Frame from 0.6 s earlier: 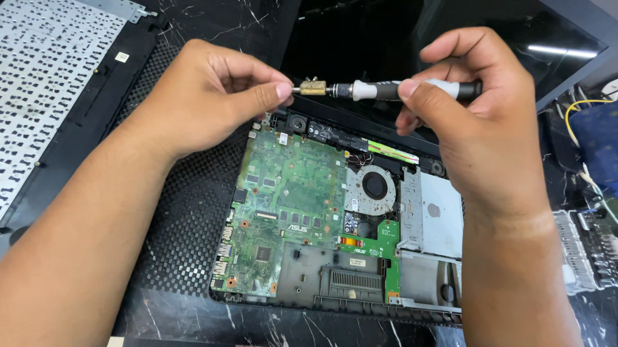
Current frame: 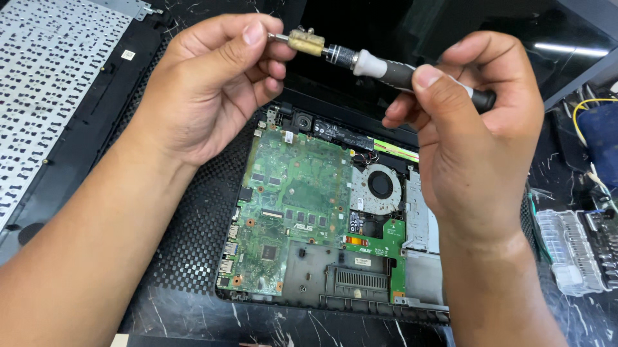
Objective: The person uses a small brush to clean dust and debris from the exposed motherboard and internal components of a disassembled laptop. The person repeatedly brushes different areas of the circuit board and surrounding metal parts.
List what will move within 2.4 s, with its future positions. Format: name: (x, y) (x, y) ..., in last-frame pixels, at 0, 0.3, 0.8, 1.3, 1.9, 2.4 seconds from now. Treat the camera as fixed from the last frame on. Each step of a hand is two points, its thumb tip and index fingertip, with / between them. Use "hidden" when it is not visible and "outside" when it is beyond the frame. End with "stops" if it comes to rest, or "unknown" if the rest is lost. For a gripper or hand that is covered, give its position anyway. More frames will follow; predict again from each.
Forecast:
precision screwdriver with black and white handle and brass collar: (379, 69) (368, 70) (387, 85) (350, 106) (327, 99) (319, 98)
left hand: (260, 34)/(276, 28) (251, 25)/(267, 13) (287, 70)/(301, 38) (268, 128)/(248, 115) stops
right hand: (424, 74)/(449, 61) (413, 80)/(439, 72) (432, 94)/(458, 76) (359, 99)/(380, 61) (334, 94)/(341, 52) (329, 92)/(331, 51)

